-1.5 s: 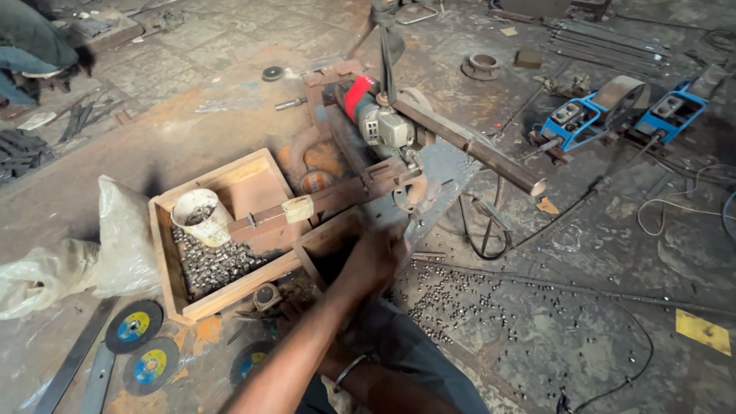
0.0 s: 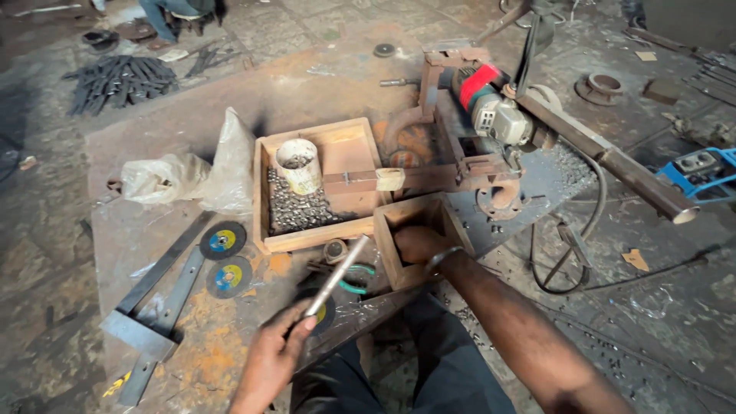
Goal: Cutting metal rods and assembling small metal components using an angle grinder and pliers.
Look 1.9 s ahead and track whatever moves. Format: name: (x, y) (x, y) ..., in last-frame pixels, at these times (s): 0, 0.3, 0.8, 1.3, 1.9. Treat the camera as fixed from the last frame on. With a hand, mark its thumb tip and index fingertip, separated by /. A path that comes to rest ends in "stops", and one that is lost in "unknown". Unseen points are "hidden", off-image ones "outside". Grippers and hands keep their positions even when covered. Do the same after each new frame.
short metal rod: (336, 277) (337, 308) (330, 303) (357, 291) (363, 295)
small metal ring component: hidden hidden hidden (397, 251) (409, 264)
left hand: (311, 322)/(309, 303) (306, 335)/(309, 315) (300, 336)/(302, 318) (326, 328)/(327, 309) (333, 329)/(333, 311)
right hand: (391, 234)/(388, 228) (399, 245)/(396, 244) (407, 241)/(408, 241) (408, 253)/(401, 247) (418, 262)/(405, 251)

